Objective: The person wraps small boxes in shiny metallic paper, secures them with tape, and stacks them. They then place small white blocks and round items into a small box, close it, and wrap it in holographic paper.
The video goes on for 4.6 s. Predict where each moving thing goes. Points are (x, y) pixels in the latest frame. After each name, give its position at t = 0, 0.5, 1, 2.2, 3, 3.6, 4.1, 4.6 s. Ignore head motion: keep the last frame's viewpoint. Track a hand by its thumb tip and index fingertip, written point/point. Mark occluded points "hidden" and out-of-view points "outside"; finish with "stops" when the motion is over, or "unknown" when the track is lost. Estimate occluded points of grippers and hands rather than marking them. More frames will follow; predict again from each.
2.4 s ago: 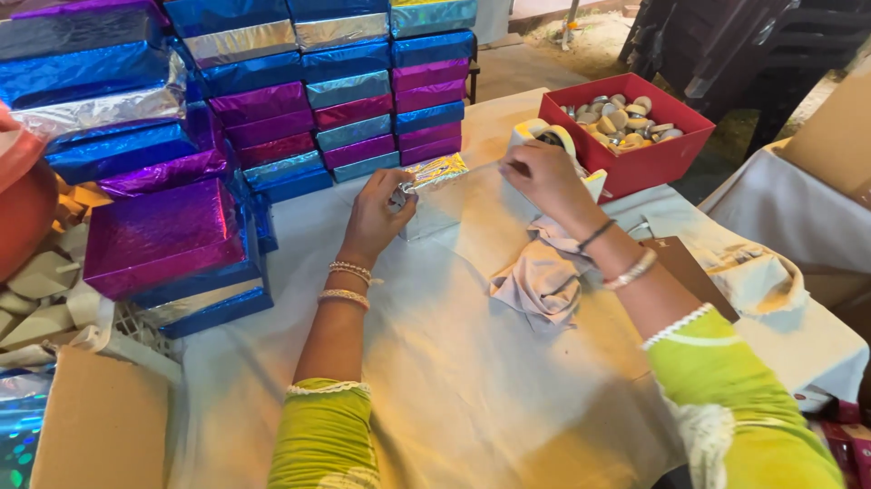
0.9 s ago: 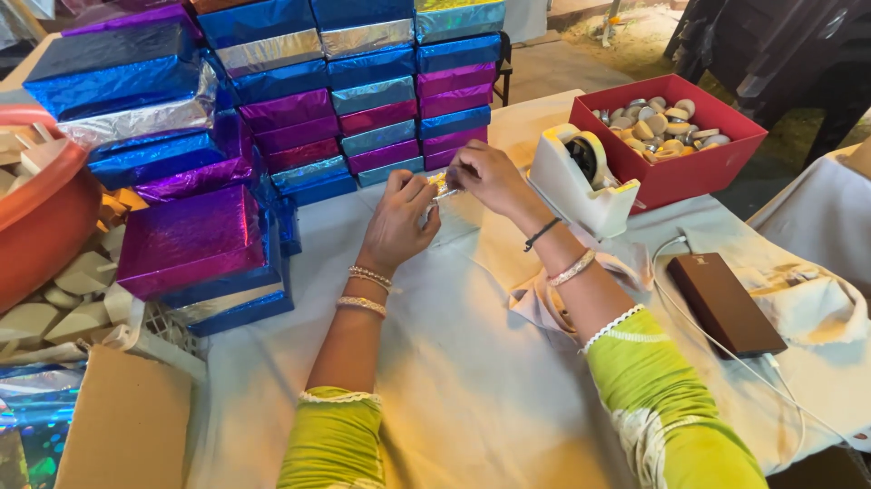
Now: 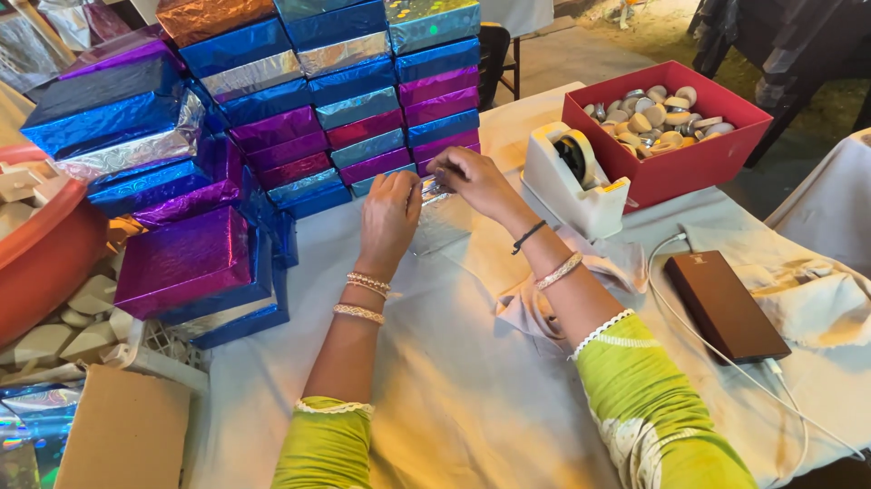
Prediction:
silver foil-wrapped box: (438, 215) (439, 214) (435, 214) (441, 206) (417, 206) (376, 191) (376, 184) (308, 161)
left hand: (420, 186)/(415, 185) (417, 191)/(417, 180) (418, 197)/(419, 180) (429, 216)/(420, 181) (388, 185)/(379, 176) (346, 188)/(330, 184) (343, 190)/(327, 190) (271, 170)/(250, 181)
right hand: (435, 174)/(432, 172) (432, 178)/(438, 179) (427, 190)/(442, 188) (478, 162)/(468, 190) (448, 187)/(437, 167) (438, 172)/(425, 180) (411, 198)/(416, 191) (438, 180)/(419, 181)

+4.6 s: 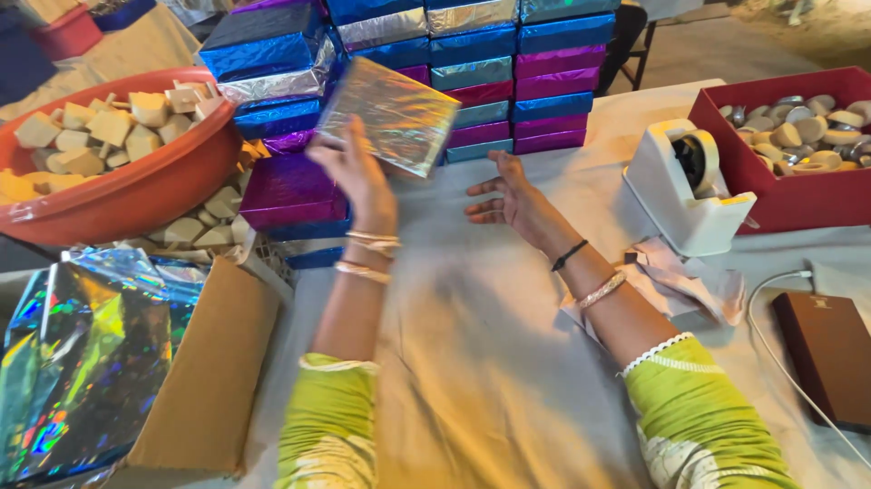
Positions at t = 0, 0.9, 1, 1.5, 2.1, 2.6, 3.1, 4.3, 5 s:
silver foil-wrapped box: (388, 117) (274, 149) (281, 152) (288, 153) (281, 146) (274, 164) stops
left hand: (352, 120)/(333, 128) (265, 152)/(212, 174) (264, 155)/(202, 173) (337, 168)/(309, 135) (334, 164)/(302, 137) (247, 125)/(229, 125) (100, 131)/(95, 129) (151, 155)/(157, 153) (319, 126)/(319, 84)
right hand: (508, 156)/(491, 154) (539, 168)/(532, 177) (541, 168)/(535, 177) (540, 174)/(535, 181) (512, 194)/(519, 196) (510, 210)/(518, 206) (516, 216)/(525, 209) (521, 222)/(526, 212) (503, 184)/(492, 188)

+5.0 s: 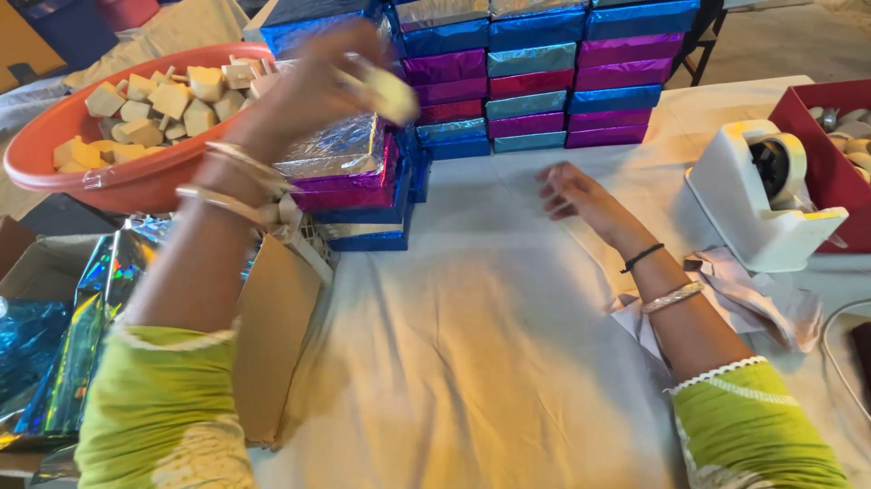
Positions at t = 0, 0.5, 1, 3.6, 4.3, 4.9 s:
pale pink wiping cloth: (721, 302) (721, 302) (721, 302) (721, 302) (658, 323) (645, 310)
cream block with peg: (388, 95) (524, 247) (545, 256) (513, 243) stops
left hand: (378, 107)/(382, 64) (477, 191)/(479, 163) (223, 125)/(225, 101) unknown
right hand: (555, 175)/(541, 180) (510, 237)/(490, 210) (529, 239)/(521, 234) (577, 266)/(578, 226) (643, 260)/(663, 241) (626, 263)/(615, 254)

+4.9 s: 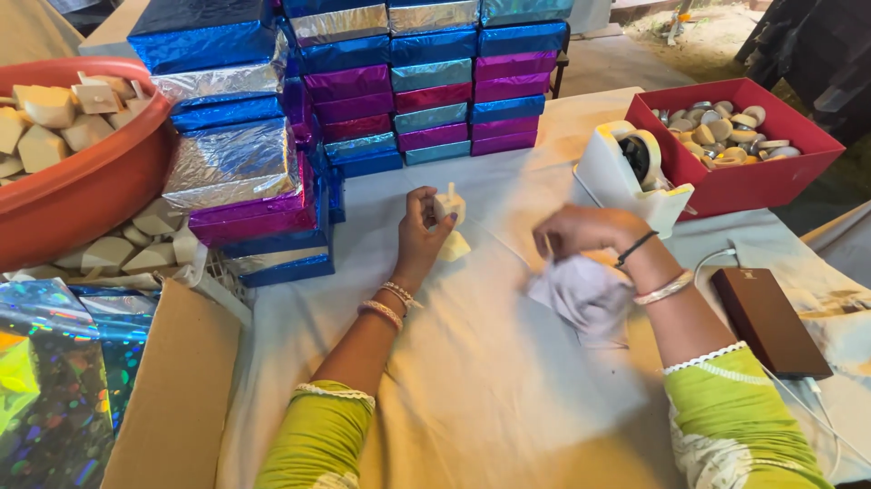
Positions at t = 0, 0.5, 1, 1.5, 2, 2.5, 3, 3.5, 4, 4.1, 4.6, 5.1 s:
pale pink wiping cloth: (585, 295) (451, 209) (463, 199) (466, 195) (529, 172) (471, 231) (460, 234) (453, 233) (510, 225) (509, 229) (551, 232) (551, 232)
cream block with peg: (453, 247) hidden hidden hidden hidden (417, 239) (418, 224) (426, 225) (445, 240) stops
cream block with peg: (449, 208) (448, 205) (448, 201) (447, 198) (452, 265) (441, 290) stops
left hand: (453, 213)/(435, 191) (462, 226)/(442, 192) (454, 206)/(453, 183) (445, 194)/(447, 179) (445, 238)/(443, 229) (413, 253)/(410, 242) (421, 233)/(421, 224) (425, 221)/(418, 208) (428, 243)/(425, 231) (426, 238)/(424, 227) (431, 229)/(427, 220) (428, 230)/(422, 224)
right hand: (559, 256)/(547, 250) (454, 199)/(444, 178) (472, 188)/(449, 174) (477, 181)/(457, 178) (540, 136)/(553, 133) (436, 236)/(432, 230) (435, 234)/(435, 212) (457, 209)/(455, 203) (502, 208)/(503, 186) (499, 214)/(508, 183) (837, 248)/(842, 237) outside

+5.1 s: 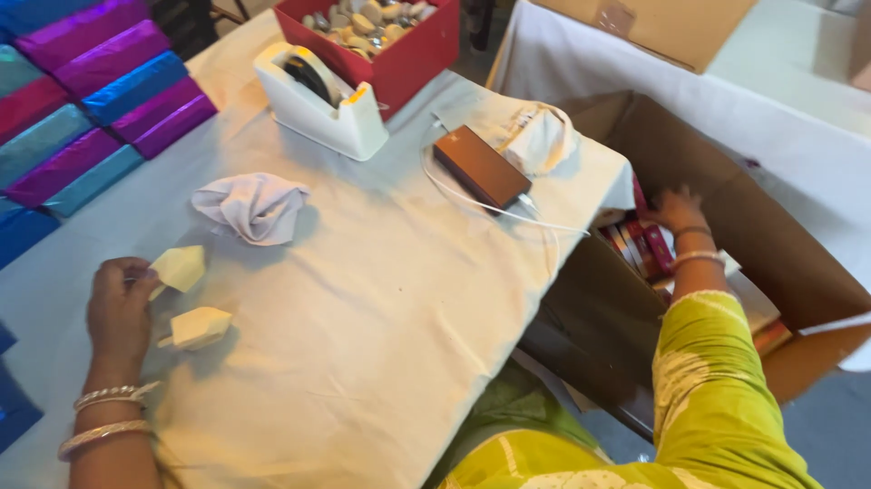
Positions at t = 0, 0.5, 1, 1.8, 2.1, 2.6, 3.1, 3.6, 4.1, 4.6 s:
pale pink wiping cloth: (252, 208) (252, 208) (252, 208) (252, 208) (252, 208) (252, 208) (252, 208) (252, 208) (252, 208) (205, 207)
cream block with peg: (178, 268) (193, 269) (204, 266) (187, 282) (179, 289) stops
floral printed box lid: hidden hidden (703, 50) (133, 269) (98, 257) (132, 268) (142, 272) (134, 273) (171, 268) (230, 278)
brown power bank: (480, 167) (480, 167) (480, 167) (480, 167) (480, 167) (507, 160) (511, 156) (473, 182) stops
white charging cable: (497, 211) (497, 211) (497, 211) (497, 211) (497, 211) (540, 165) (551, 163) (522, 186) stops
left hand: (155, 274)/(147, 271) (168, 275)/(162, 270) (165, 269)/(171, 269) (97, 272)/(69, 237) (63, 266)/(30, 240) (93, 272)/(62, 257) (101, 276)/(77, 259) (82, 286)/(59, 261) (103, 284)/(95, 263) (159, 275)/(164, 264)
right hand: (642, 218)/(657, 202) (654, 229)/(666, 207) (711, 36)/(693, 37) (208, 268)/(199, 224) (494, 213)/(506, 170) (592, 166)/(571, 150) (591, 163)/(556, 121) (228, 192)/(193, 144) (203, 212)/(185, 193) (208, 208)/(194, 190)

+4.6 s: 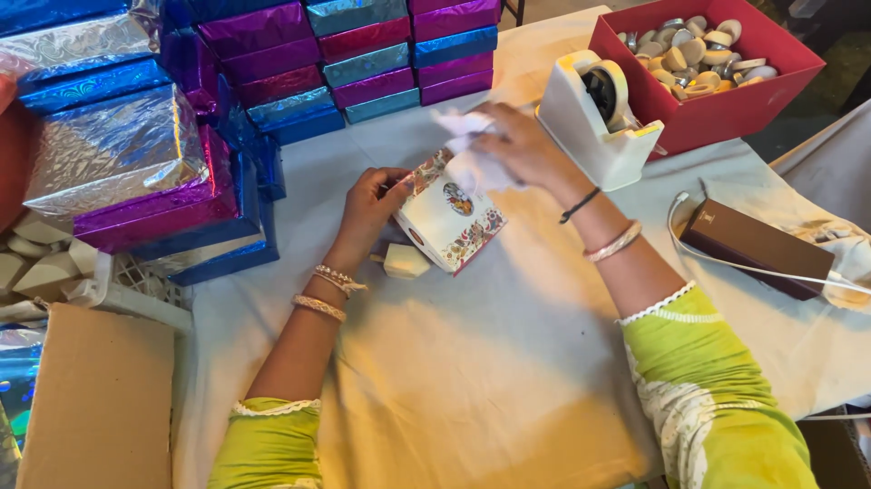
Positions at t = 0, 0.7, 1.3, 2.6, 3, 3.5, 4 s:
pale pink wiping cloth: (476, 149) (599, 163) stops
cream block with peg: (412, 202) (412, 202) (412, 202) hidden (393, 207) (378, 173) (434, 156)
floral printed box lid: (450, 213) (469, 234) (467, 184) (501, 148) (529, 156) (548, 149) (548, 149)
left hand: (408, 185)/(411, 177) (395, 202)/(403, 174) (415, 209)/(400, 171) (428, 210)/(420, 176) (401, 222)/(395, 181) (391, 189)/(372, 158) (435, 176)/(427, 141)
right hand: (469, 150)/(466, 130) (463, 193)/(472, 149) (443, 183)/(440, 134) (492, 125)/(484, 112) (553, 122)/(536, 97) (480, 176)/(485, 144) (473, 183)/(468, 141)

